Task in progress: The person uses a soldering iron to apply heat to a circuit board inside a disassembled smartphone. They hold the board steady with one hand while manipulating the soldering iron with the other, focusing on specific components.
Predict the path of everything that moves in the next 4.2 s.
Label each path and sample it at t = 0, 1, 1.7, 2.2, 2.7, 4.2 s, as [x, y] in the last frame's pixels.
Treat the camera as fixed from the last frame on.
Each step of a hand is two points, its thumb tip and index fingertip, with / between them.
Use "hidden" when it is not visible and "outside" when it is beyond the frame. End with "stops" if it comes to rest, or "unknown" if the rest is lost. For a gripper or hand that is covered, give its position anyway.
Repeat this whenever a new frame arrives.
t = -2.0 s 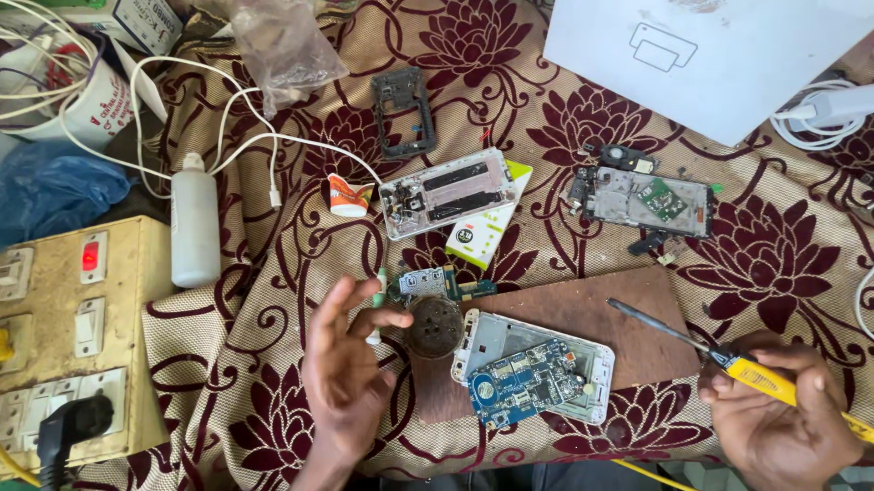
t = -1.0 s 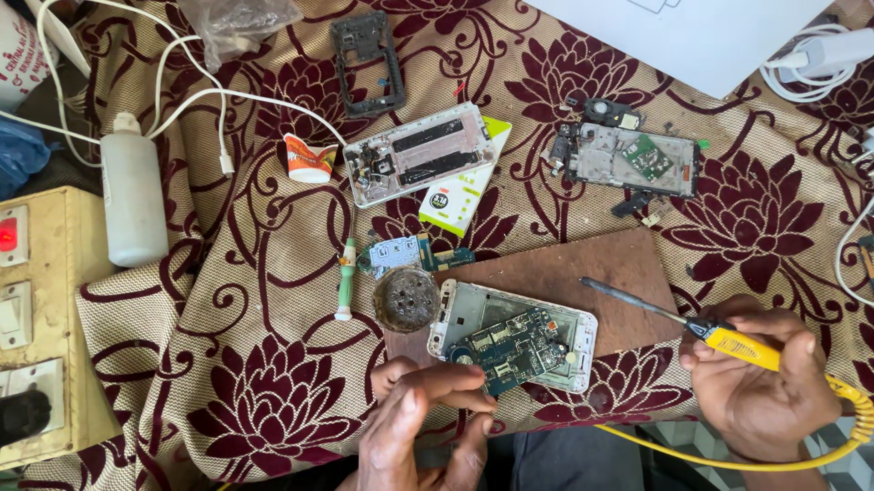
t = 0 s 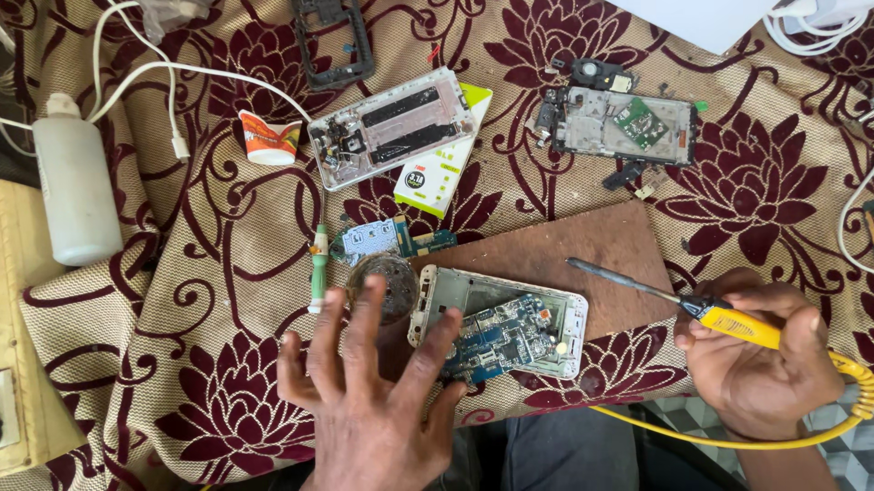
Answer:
yellow soldering iron: [724, 321] [724, 314] [721, 311] [724, 307] [739, 305] [634, 396]
blue circuit board with round speaker: [494, 340] [488, 341] [472, 321] [468, 319] [468, 348] [468, 348]
round tin of brown flux: [385, 288] [385, 288] [372, 281] [370, 278] [364, 273] [357, 289]
white smartphone frame with gray-green interior: [500, 321] [500, 321] [490, 311] [486, 309] [486, 321] [486, 321]
left hand: [463, 390]/[447, 320] [447, 380]/[418, 249] [436, 358]/[305, 246] [459, 354]/[319, 247] [406, 360]/[324, 262] [418, 383]/[355, 266]
right hand: [820, 315]/[741, 321] [816, 306]/[739, 317] [810, 302]/[738, 317] [809, 296]/[735, 311] [819, 305]/[747, 306] [674, 378]/[650, 371]

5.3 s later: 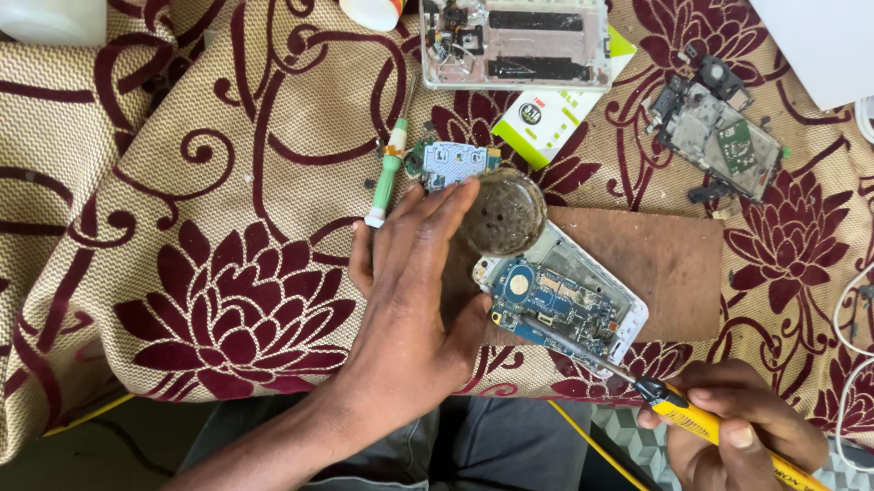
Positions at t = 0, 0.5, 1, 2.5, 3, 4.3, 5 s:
yellow soldering iron: [681, 413] [713, 409] [714, 410] [690, 415] [686, 415] [687, 437] [687, 419]
round tin of brown flux: [501, 213] [511, 225] [515, 242] [527, 291] [528, 294] [551, 296] [555, 301]
left hand: [478, 305]/[466, 183] [523, 320]/[451, 171] [521, 306]/[479, 203] [509, 331]/[532, 277] [508, 340]/[527, 291] [510, 332]/[561, 319] [509, 336]/[560, 314]
right hand: [740, 420]/[703, 401] [792, 440]/[735, 394] [802, 447]/[737, 394] [728, 457]/[715, 408] [724, 461]/[717, 408] [756, 447]/[718, 420] [781, 426]/[710, 403]

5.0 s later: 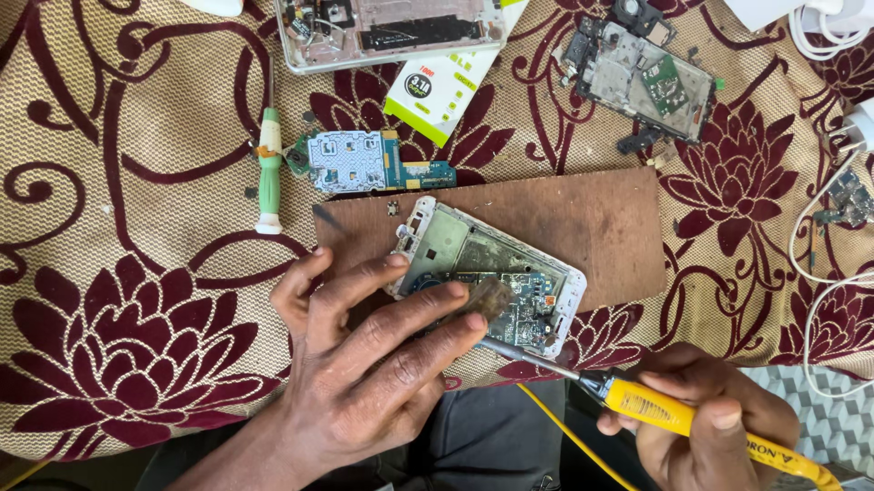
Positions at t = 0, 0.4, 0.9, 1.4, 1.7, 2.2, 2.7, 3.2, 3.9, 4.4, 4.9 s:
yellow soldering iron: [639, 402] [637, 420] [642, 422] [635, 436] [641, 428] [637, 437] [647, 439] [637, 433] [643, 456] [644, 465] [648, 473]
right hand: [729, 403]/[663, 381] [740, 437]/[651, 392] [721, 429]/[665, 405] [696, 453]/[672, 437] [694, 449]/[663, 408] [685, 449]/[668, 429] [712, 427]/[677, 412] [682, 462]/[661, 415] [689, 447]/[670, 439] [700, 458]/[684, 442] [691, 472]/[679, 445]

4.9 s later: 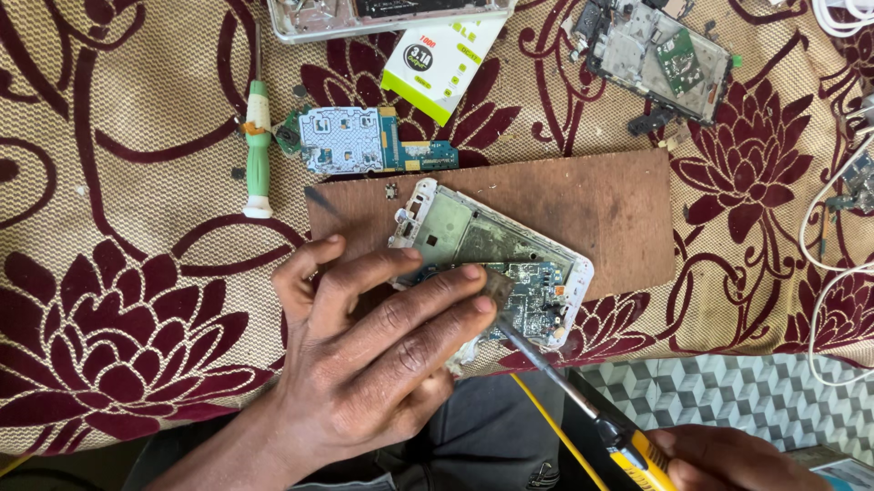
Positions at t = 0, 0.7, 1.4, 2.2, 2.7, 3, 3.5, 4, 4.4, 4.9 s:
yellow soldering iron: [639, 461] [642, 461] [637, 459] [629, 471] [644, 469] [644, 471] [637, 480] [636, 473] [634, 472] [645, 466]
right hand: [682, 461]/[671, 434] [688, 462]/[679, 433] [672, 459]/[665, 431] [642, 460]/[640, 437] [645, 462]/[646, 442] [647, 463]/[649, 443] [646, 460]/[648, 442] [652, 465]/[657, 447] [656, 463]/[661, 447] [676, 459]/[679, 442]

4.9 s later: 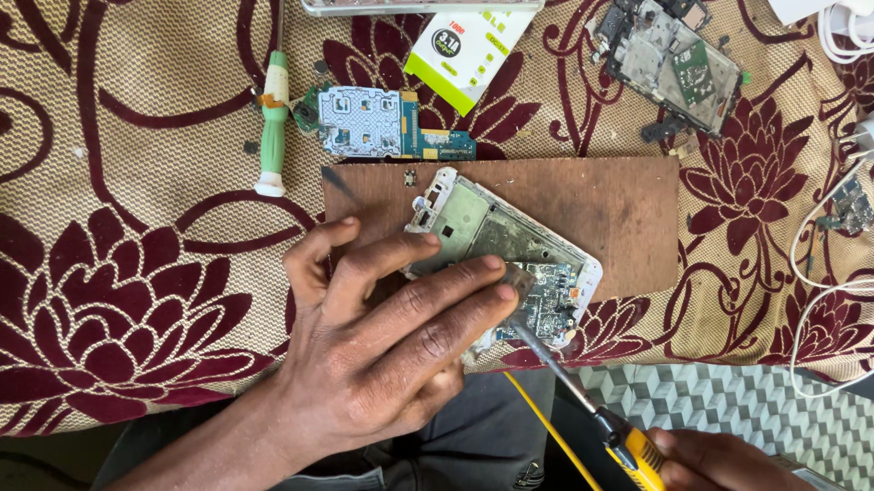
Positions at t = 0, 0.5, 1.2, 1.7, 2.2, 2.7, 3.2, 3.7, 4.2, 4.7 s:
yellow soldering iron: [638, 458] [653, 420] [645, 397] [662, 397] [677, 391] [674, 388] [669, 386] [679, 391] [680, 391] [686, 395]
round tin of brown flux: [511, 289] [511, 292] [516, 291] [502, 300] [505, 297] [517, 299] [518, 299] [514, 284] [418, 221] [380, 151]
left hand: [469, 341]/[507, 298] [474, 335]/[516, 301] [475, 341]/[531, 297] [477, 324]/[510, 302] [466, 335]/[520, 293] [487, 332]/[529, 302] [499, 335]/[538, 310] [478, 310]/[523, 282] [439, 288]/[368, 185] [394, 233]/[284, 116]
right hand: [669, 452]/[671, 436] [690, 410]/[666, 409] [694, 398]/[683, 391] [690, 406]/[680, 393] [706, 408]/[686, 376] [701, 404]/[683, 376] [695, 400]/[687, 368] [722, 420]/[689, 372] [696, 409]/[685, 361] [738, 420]/[704, 367]

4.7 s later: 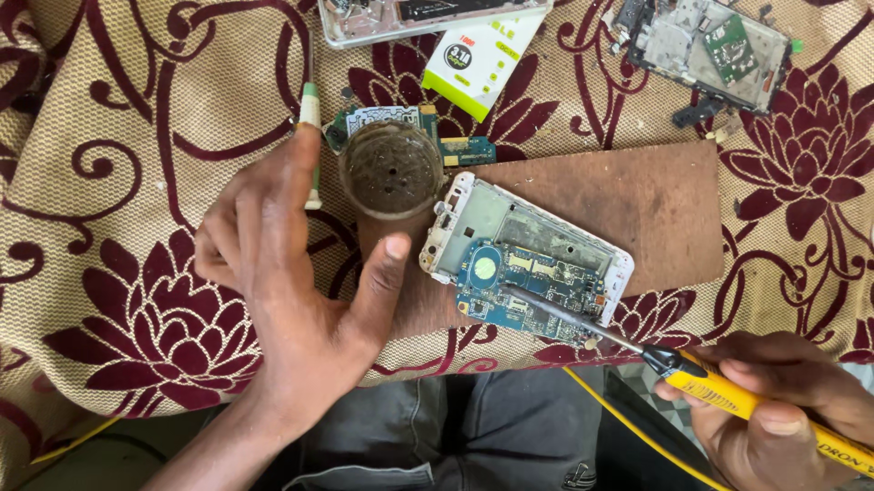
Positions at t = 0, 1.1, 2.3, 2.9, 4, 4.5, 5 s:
yellow soldering iron: [714, 390] [698, 398] [703, 381] [703, 382] [710, 386] stops
left hand: [396, 239]/[298, 149] [498, 336]/[462, 262] [487, 358]/[459, 274] stops
right hand: [772, 414]/[734, 360] [750, 416]/[726, 377] [774, 413]/[726, 364] [773, 415]/[727, 362] [781, 422]/[727, 365] [801, 428]/[741, 367] [795, 424]/[739, 366]

